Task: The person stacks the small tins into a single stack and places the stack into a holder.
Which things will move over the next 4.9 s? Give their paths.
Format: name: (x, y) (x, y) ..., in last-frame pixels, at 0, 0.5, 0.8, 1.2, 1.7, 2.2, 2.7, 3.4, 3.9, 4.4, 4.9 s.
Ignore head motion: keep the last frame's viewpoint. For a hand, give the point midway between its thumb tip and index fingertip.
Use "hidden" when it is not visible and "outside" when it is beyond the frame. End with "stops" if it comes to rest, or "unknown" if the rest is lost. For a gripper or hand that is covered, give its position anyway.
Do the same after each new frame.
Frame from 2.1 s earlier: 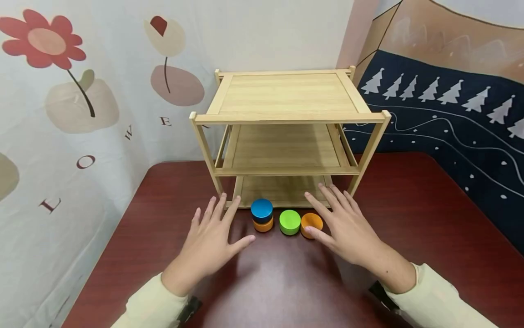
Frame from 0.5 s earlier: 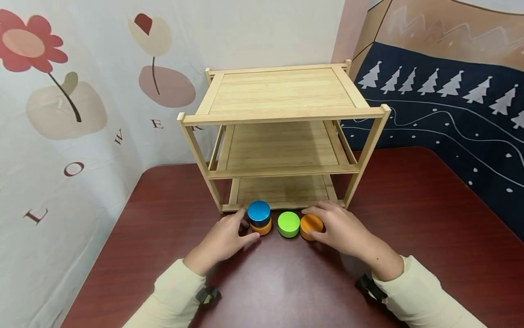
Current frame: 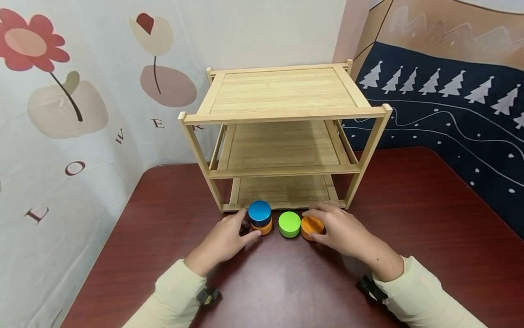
orange round tin: (312, 227) (312, 227) (312, 227) (312, 227) (313, 228) (313, 227) (310, 227) (291, 218) (281, 211) (275, 207) (269, 202)
right hand: (298, 226) (300, 230) (300, 230) (300, 231) (301, 230) (302, 229) (296, 228) (279, 217) (267, 215) (262, 210) (257, 206)

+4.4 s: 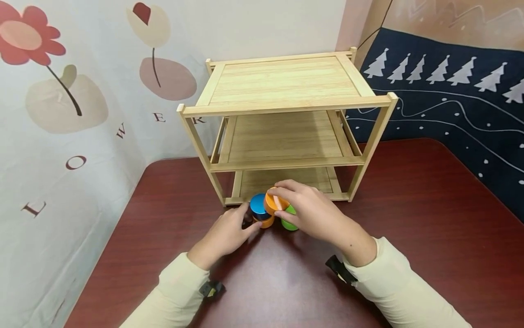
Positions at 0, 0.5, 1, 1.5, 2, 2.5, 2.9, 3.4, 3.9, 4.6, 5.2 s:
orange round tin: (277, 201) (271, 196) (264, 196) (263, 197) stops
right hand: (264, 205) (258, 201) (253, 202) (252, 203) (251, 203) (251, 203) (257, 201) (267, 206) (279, 212) (280, 220) (281, 222)

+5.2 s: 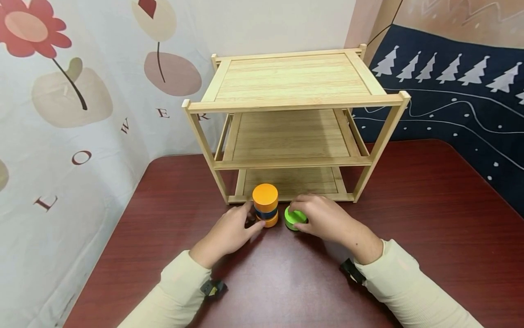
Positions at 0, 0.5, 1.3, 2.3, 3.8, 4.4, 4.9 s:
green round tin: (296, 218) (294, 216) (293, 216) (296, 218) (297, 207) (296, 203) (294, 198)
right hand: (285, 221) (284, 221) (284, 220) (284, 219) (285, 211) (285, 208) (283, 202)

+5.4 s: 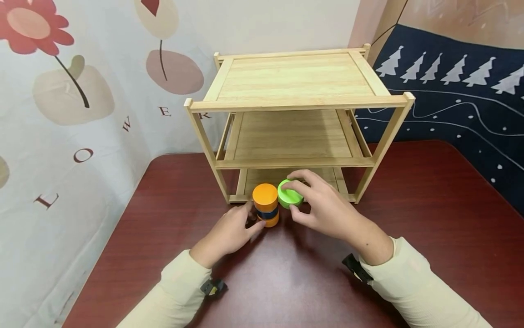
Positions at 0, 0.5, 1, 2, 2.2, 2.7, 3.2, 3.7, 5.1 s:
green round tin: (290, 194) (291, 191) (284, 188) (271, 187) (270, 187) (266, 188) stops
right hand: (281, 198) (281, 195) (274, 194) (259, 192) (258, 193) (256, 193) (254, 192) (254, 193) (270, 188)

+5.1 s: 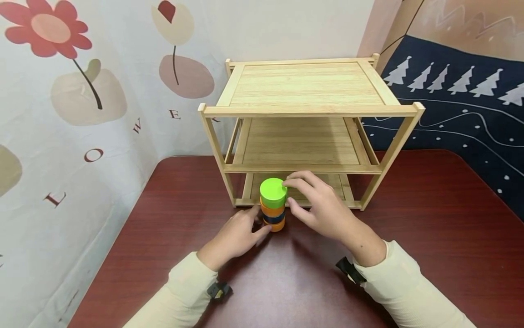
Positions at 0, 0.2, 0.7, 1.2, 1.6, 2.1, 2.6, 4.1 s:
right hand: (279, 192) (282, 192) (284, 191) (284, 192) (285, 193) (284, 196) (283, 199) (275, 219)

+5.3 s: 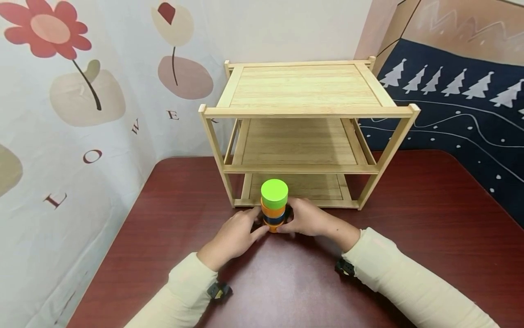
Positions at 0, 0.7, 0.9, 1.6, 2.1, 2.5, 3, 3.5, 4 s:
orange round tin: (273, 211) (273, 212) (273, 212) (276, 211) (281, 213) (283, 210) (288, 202) (293, 189) (303, 169)
green round tin: (274, 193) (273, 193) (274, 194) (276, 192) (281, 192) (284, 187) (288, 177) (294, 161) (305, 138)
blue round tin: (274, 220) (275, 220) (275, 220) (280, 221) (284, 224) (287, 220) (293, 215) (298, 203) (309, 187)
orange round tin: (274, 229) (273, 228) (273, 229) (277, 229) (281, 234) (283, 231) (289, 225) (295, 216) (304, 203)
left hand: (261, 221) (259, 214) (259, 213) (262, 209) (265, 208) (266, 203) (272, 195) (278, 181) (288, 160)
right hand: (268, 221) (265, 221) (264, 221) (270, 222) (274, 225) (276, 222) (282, 218) (287, 206) (294, 192)

